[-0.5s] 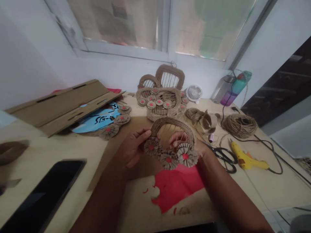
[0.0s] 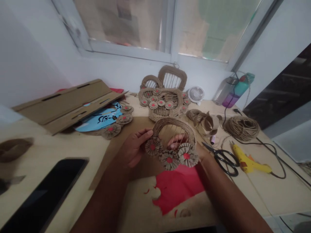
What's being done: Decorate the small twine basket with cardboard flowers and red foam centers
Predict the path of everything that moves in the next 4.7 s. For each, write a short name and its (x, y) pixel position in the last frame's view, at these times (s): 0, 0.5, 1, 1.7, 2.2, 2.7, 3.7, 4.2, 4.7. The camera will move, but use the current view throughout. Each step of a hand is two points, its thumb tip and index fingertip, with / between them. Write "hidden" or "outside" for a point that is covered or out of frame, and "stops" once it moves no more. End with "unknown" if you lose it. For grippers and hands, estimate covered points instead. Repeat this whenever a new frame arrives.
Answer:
small twine basket with flowers: (172, 143) (160, 127) (162, 128) (166, 130) (169, 130) stops
left hand: (158, 134)/(156, 133) (143, 125)/(142, 125) (148, 126)/(145, 126) (152, 127)/(151, 127) (155, 130)/(155, 125) (161, 137)/(155, 122) (161, 135)/(155, 122) stops
right hand: (170, 145)/(170, 145) (209, 127)/(210, 130) (178, 212)/(168, 223) (180, 134)/(182, 125) (181, 134)/(184, 127) stops

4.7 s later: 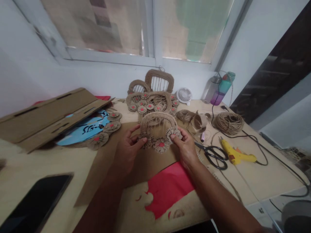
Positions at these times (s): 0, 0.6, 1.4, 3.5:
small twine basket with flowers: (158, 132) (158, 131) (158, 131) (128, 121)
left hand: (151, 137)/(143, 126) (149, 137)/(142, 126) (149, 137)/(142, 126) (120, 132)/(111, 127)
right hand: (171, 136)/(173, 129) (170, 134)/(170, 130) (181, 128)/(175, 126) (258, 164)/(238, 159)

